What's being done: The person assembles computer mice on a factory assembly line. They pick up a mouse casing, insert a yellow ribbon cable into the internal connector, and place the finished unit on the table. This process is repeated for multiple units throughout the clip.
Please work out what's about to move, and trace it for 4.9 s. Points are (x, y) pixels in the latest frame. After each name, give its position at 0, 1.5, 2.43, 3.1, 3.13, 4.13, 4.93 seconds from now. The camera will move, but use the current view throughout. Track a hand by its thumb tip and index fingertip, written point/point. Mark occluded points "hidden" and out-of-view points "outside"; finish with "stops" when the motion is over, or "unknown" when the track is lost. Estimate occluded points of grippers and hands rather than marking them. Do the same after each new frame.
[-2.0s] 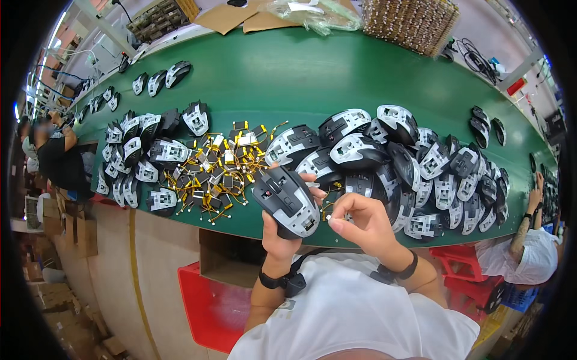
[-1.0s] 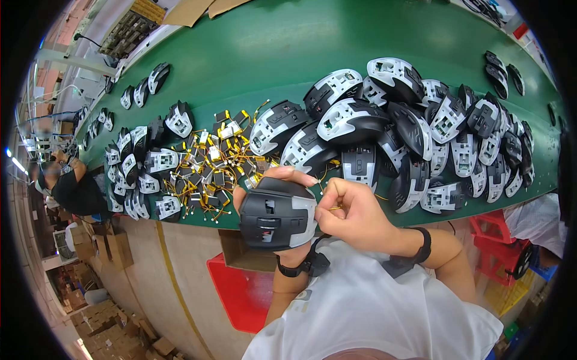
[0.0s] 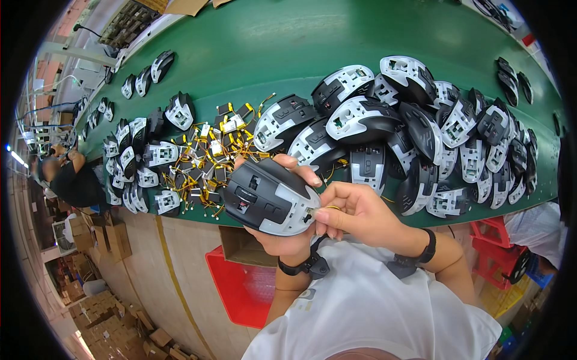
left hand: (241, 215)/(234, 160) (246, 233)/(230, 160) (256, 232)/(237, 165) (250, 210)/(246, 155) (250, 210)/(246, 155) (268, 210)/(251, 160) (264, 217)/(250, 159)
right hand: (318, 214)/(316, 213) (317, 205)/(315, 202) (316, 206)/(321, 206) (319, 208)/(312, 207) (318, 208)/(312, 207) (322, 218)/(311, 216) (323, 217)/(310, 217)

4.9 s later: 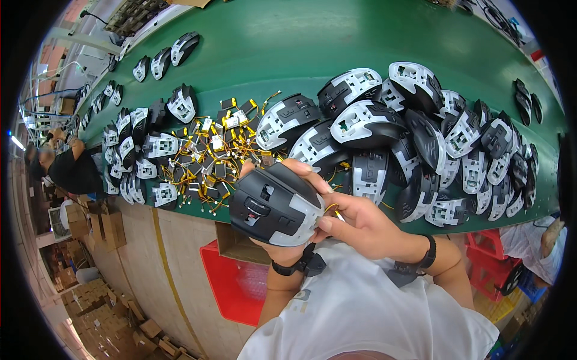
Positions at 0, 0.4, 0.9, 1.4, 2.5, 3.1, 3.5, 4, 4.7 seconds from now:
black and silver mouse casing: (276, 205) (275, 204) (275, 202) (282, 206) (293, 168) (291, 168) (285, 165) (287, 170) (300, 168)
small battery with yellow cable: (339, 215) (338, 214) (337, 213) (333, 211) (352, 191) (358, 194) (330, 187) (328, 194) (328, 188)
left hand: (264, 219)/(253, 158) (250, 218)/(252, 158) (278, 217)/(254, 156) (266, 201)/(268, 153) (253, 178)/(296, 134) (247, 181)/(304, 131) (249, 172)/(283, 127) (248, 185)/(283, 131) (259, 173)/(306, 132)
right hand: (322, 221)/(309, 219) (320, 222)/(309, 220) (319, 219)/(308, 217) (321, 218)/(308, 215) (344, 200)/(337, 163) (338, 204)/(354, 155) (329, 200)/(337, 174) (332, 189)/(338, 187) (333, 194)/(341, 185)

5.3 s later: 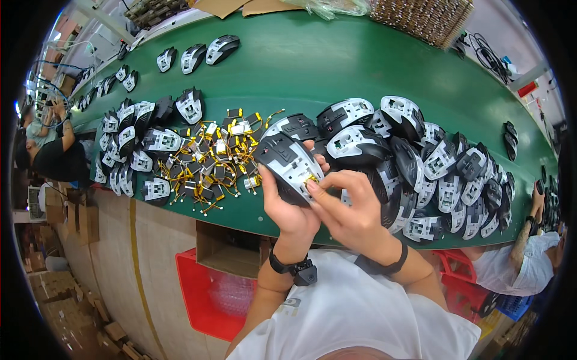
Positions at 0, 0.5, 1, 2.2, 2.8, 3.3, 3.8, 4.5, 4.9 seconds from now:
black and silver mouse casing: (290, 169) (302, 167) (332, 169) (396, 172) (361, 120) (339, 53) (365, 73) stops
small battery with yellow cable: (312, 181) (308, 179) (359, 189) (419, 199) (379, 141) (343, 59) (374, 82) stops
black and silver mouse casing: (223, 49) (223, 49) (223, 49) (223, 49) (223, 49) (223, 49) (223, 49) (251, 44) (217, 146)
left hand: (257, 167)/(288, 138) (242, 176)/(270, 142) (250, 160)/(274, 131) (276, 138)/(316, 122) (286, 105)/(315, 97) (315, 43)/(305, 49) (259, 41)/(244, 25) (259, 50)/(239, 34) (188, 145)/(219, 106)
right hand: (321, 205)/(315, 185) (316, 220)/(313, 191) (318, 214)/(319, 187) (333, 199)/(338, 180) (364, 217)/(362, 193) (396, 229)/(395, 219) (390, 228)/(388, 219) (380, 235)/(378, 227) (343, 233)/(339, 222)

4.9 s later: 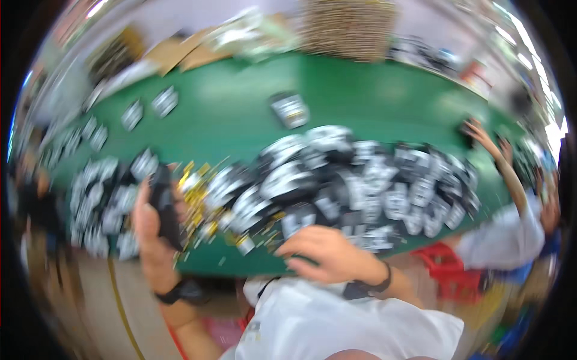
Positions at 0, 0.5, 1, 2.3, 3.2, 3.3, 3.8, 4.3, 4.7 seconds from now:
black and silver mouse casing: (165, 207) (182, 281) (181, 275) (146, 256) (200, 230) (204, 229) (208, 226) (209, 224) (192, 218)
small battery with yellow cable: hidden hidden (208, 231) (230, 210) hidden hidden hidden hidden (279, 239)
left hand: (142, 210)/(163, 169) (169, 285)/(187, 257) (179, 279)/(187, 253) (164, 245)/(173, 203) (188, 223)/(211, 193) (192, 221)/(216, 194) (197, 215)/(222, 190) (197, 218)/(219, 190) (177, 226)/(188, 180)
right hand: (293, 262)/(287, 254) (257, 256)/(250, 252) (219, 237)/(215, 234) (231, 210)/(226, 211) (267, 248)/(249, 236) (268, 247)/(251, 236) (267, 242)/(252, 233) (267, 243)/(254, 236) (263, 239)/(260, 218)

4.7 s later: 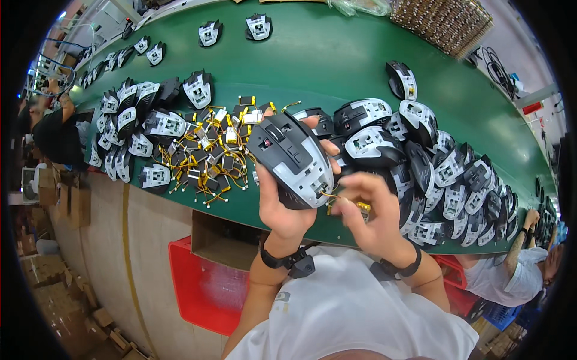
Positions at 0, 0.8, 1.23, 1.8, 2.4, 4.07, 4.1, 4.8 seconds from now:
black and silver mouse casing: (291, 160) (290, 176) (278, 165) (290, 164) (297, 163) (303, 167) (305, 169) (299, 164)
small battery with yellow cable: (359, 208) (324, 203) (333, 213) (351, 180) (324, 181) (320, 189) (321, 190) (308, 183)
left hand: (248, 165)/(273, 113) (249, 192)/(260, 125) (241, 170)/(262, 118) (249, 167)/(282, 125) (262, 158)/(290, 122) (271, 160)/(310, 134) (274, 160)/(314, 135) (262, 158)/(295, 124)
right hand: (341, 204)/(345, 179) (323, 208)/(311, 211) (341, 212)/(334, 191) (343, 193)/(371, 145) (335, 201)/(329, 180) (349, 211)/(338, 196) (351, 209)/(340, 195) (334, 211)/(334, 196)

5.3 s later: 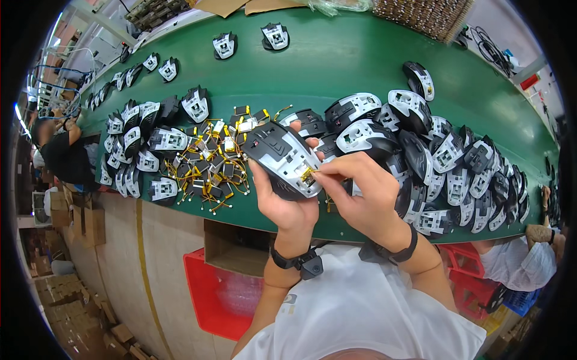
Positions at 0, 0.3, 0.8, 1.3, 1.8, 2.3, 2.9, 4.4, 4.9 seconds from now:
black and silver mouse casing: (283, 159) (274, 157) (295, 159) (278, 155) (279, 155) (300, 149) (357, 72) stops
small battery with yellow cable: (307, 175) (304, 171) (322, 181) (307, 166) (311, 164) (320, 173) (362, 82) stops
black and silver mouse casing: (275, 36) (275, 36) (275, 36) (275, 36) (275, 36) (275, 36) (275, 36) (358, 14) (374, 7)
left hand: (247, 163)/(270, 125) (240, 165)/(261, 127) (256, 155)/(286, 122) (241, 159)/(266, 122) (244, 160)/(268, 123) (264, 143)/(299, 113) (341, 57)/(320, 57) (371, 60)/(362, 25) (364, 47)/(362, 18)
right hand: (319, 180)/(325, 170) (312, 200)/(308, 181) (331, 199)/(322, 188) (327, 204)/(313, 175) (329, 204)/(318, 173) (343, 198)/(333, 177) (404, 213)/(405, 194) (286, 197)/(287, 189) (282, 203)/(278, 192)

